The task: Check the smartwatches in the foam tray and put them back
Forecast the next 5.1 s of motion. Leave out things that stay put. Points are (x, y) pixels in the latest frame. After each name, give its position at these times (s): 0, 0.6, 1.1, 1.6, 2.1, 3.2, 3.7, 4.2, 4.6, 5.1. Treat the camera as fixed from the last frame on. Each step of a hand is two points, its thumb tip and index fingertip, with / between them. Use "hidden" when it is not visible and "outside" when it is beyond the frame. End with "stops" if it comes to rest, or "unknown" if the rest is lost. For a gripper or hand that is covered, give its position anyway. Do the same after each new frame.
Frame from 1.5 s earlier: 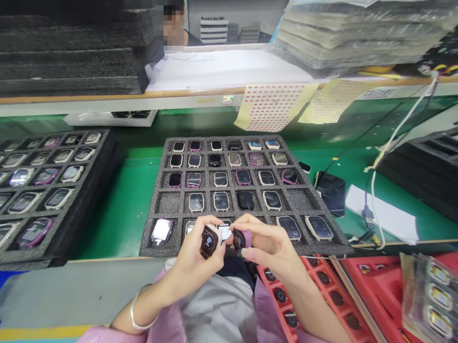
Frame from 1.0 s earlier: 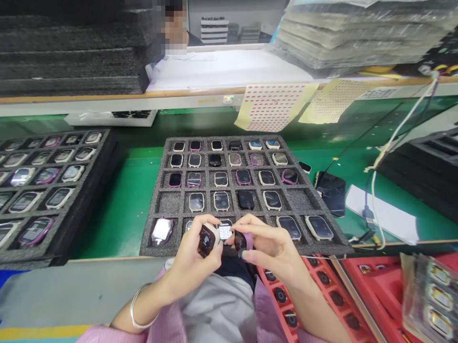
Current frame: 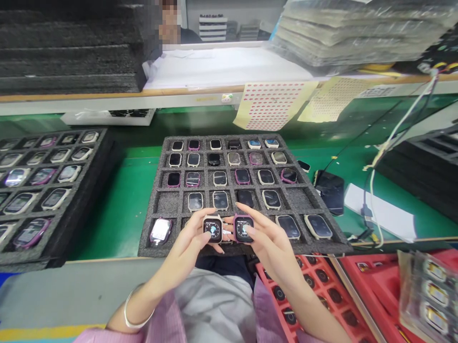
cream-cased smartwatch: (213, 230) (208, 233) (210, 238) (210, 238) (209, 236) (208, 241) (206, 235) (208, 224) (210, 226) (210, 228)
purple-cased smartwatch: (244, 229) (238, 230) (238, 232) (240, 234) (237, 235) (239, 238) (241, 237) (242, 222) (245, 224) (245, 226)
left hand: (212, 229)/(218, 210) (223, 236)/(217, 216) (222, 241)/(220, 220) (223, 240)/(221, 220) (222, 238)/(220, 218) (220, 244)/(219, 225) (217, 239)/(214, 220) (205, 223)/(211, 201) (207, 226)/(214, 205) (210, 228)/(216, 208)
right hand: (245, 224)/(237, 203) (245, 229)/(236, 203) (241, 242)/(233, 217) (241, 245)/(235, 220) (237, 245)/(234, 220) (236, 249)/(232, 223) (239, 249)/(235, 222) (250, 216)/(238, 196) (248, 219)/(241, 197) (245, 222)/(240, 200)

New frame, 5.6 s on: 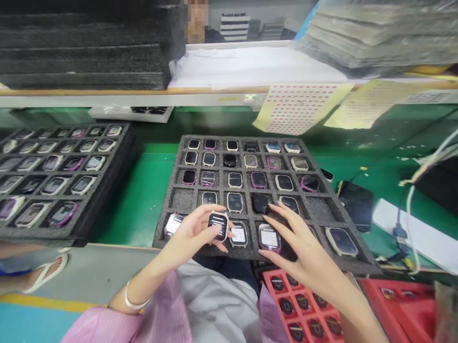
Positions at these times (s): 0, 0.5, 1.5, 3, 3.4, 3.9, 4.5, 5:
cream-cased smartwatch: (218, 226) (210, 221) hidden (184, 203) stops
cream-cased smartwatch: (309, 235) (303, 238) (291, 229) (255, 241) (258, 244) (258, 242) (261, 244) (262, 237)
cream-cased smartwatch: (209, 199) (209, 199) (209, 198) (225, 234) (226, 238) (224, 236) (224, 238) (224, 231)
left hand: (222, 226)/(225, 209) (218, 219)/(220, 207) (213, 199)/(212, 194) (237, 239)/(237, 214) (239, 244)/(241, 221) (235, 242)/(237, 217) (233, 242)/(236, 217) (226, 229)/(232, 210)
right hand: (264, 246)/(261, 217) (297, 239)/(296, 227) (302, 222)/(286, 202) (255, 241)/(244, 217) (254, 245)/(244, 219) (256, 244)/(248, 219) (258, 247)/(251, 220) (265, 233)/(255, 205)

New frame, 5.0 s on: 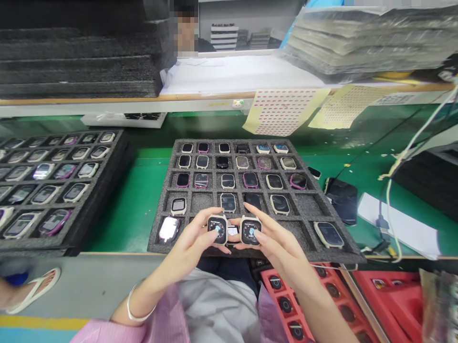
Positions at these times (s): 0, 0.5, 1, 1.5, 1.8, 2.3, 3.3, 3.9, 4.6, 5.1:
cream-cased smartwatch: (250, 232) (251, 234) (245, 232) (247, 240) (247, 240) (246, 240) (247, 241) (248, 241) (250, 231) (253, 233)
cream-cased smartwatch: (217, 230) (218, 231) (213, 231) (218, 238) (217, 238) (218, 238) (217, 240) (214, 238) (215, 230) (217, 232)
left hand: (218, 228)/(225, 209) (216, 227)/(224, 208) (226, 236)/(222, 214) (231, 242)/(231, 218) (229, 243)/(231, 223) (230, 241)/(231, 220) (227, 243)/(231, 223) (224, 242)/(227, 221) (215, 229)/(220, 207) (215, 230)/(224, 211)
right hand: (256, 230)/(246, 203) (254, 230)/(245, 206) (252, 235)/(245, 205) (247, 254)/(242, 225) (248, 254)/(243, 228) (246, 253)/(240, 226) (246, 253)/(241, 227) (247, 253)/(242, 227) (259, 230)/(246, 203) (256, 228)/(248, 205)

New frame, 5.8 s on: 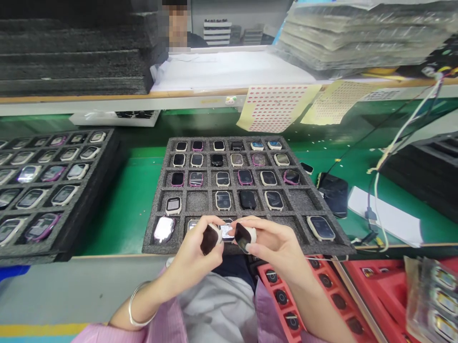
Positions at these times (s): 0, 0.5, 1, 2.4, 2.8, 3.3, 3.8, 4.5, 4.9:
cream-cased smartwatch: (245, 237) (254, 240) (242, 160) (237, 168) (238, 170) (243, 169) (245, 168) (257, 190) (286, 222)
cream-cased smartwatch: (210, 239) (205, 223) (218, 164) (218, 174) (217, 174) (220, 173) (220, 174) (216, 174) (213, 183)
left hand: (220, 242)/(223, 225) (217, 229)/(220, 208) (226, 167)/(228, 158) (225, 178)/(228, 169) (224, 178)/(227, 169) (221, 169)/(225, 164) (220, 174)/(228, 166) (223, 172)/(224, 167) (221, 178)/(221, 176)
right hand: (246, 246)/(240, 223) (261, 243)/(241, 213) (243, 162)/(230, 155) (237, 171)/(228, 165) (238, 171)/(230, 167) (245, 167)/(235, 160) (245, 167)/(235, 159) (257, 204)/(243, 180) (296, 235)/(283, 209)

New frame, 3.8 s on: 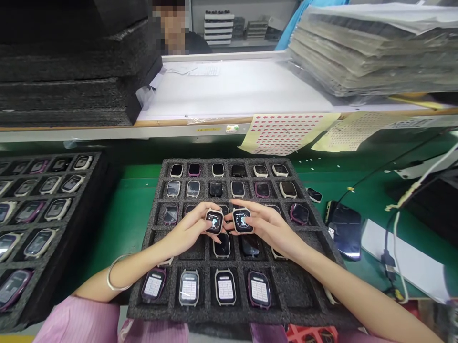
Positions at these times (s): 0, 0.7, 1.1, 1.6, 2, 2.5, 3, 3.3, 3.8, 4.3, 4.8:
cream-cased smartwatch: (243, 220) (257, 254) (290, 290) stops
cream-cased smartwatch: (213, 221) (208, 227) (204, 240) (193, 244) (209, 232) (213, 234) (210, 238) (211, 241) (210, 244) (208, 241) (206, 239)
cream-cased smartwatch: (333, 295) (333, 295) (333, 295) (335, 292) (314, 259) (248, 238) (249, 246) (247, 250) stops
left hand: (214, 222)/(223, 209) (216, 228)/(218, 214) (213, 238)/(214, 227) (202, 261)/(203, 225) (218, 247)/(218, 218) (224, 243)/(223, 222) (220, 245)/(223, 227) (219, 247)/(224, 228) (218, 250)/(225, 233) (216, 247)/(222, 229) (216, 245)/(221, 228)
right hand: (242, 218)/(231, 200) (256, 271)/(239, 232) (301, 299)/(287, 262) (329, 295)/(322, 272) (292, 238)/(288, 240) (250, 237)/(233, 215) (255, 246)/(236, 225) (252, 249)/(233, 228) stops

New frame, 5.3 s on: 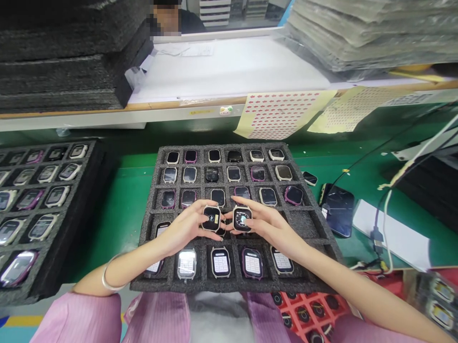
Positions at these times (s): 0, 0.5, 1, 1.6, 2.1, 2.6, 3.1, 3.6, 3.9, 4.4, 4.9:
cream-cased smartwatch: (243, 219) (244, 221) (238, 225) (240, 227) (241, 230) (241, 230) (241, 229) (242, 219) (244, 222) (238, 219) (240, 228)
left hand: (211, 215)/(219, 205) (213, 223)/(220, 208) (214, 228)/(218, 214) (213, 232)/(219, 217) (211, 231)/(218, 216) (210, 231)/(217, 218) (211, 229)/(218, 214) (212, 218)/(218, 204) (214, 222)/(222, 207) (216, 229)/(219, 209) (213, 230)/(217, 215)
right hand: (243, 220)/(232, 196) (243, 219)/(232, 197) (241, 230)/(227, 208) (242, 239)/(230, 215) (242, 240)/(230, 218) (241, 241)/(229, 218) (241, 240)/(228, 218) (243, 219)/(230, 200) (242, 218)/(230, 203) (244, 219)/(232, 197) (243, 240)/(232, 217)

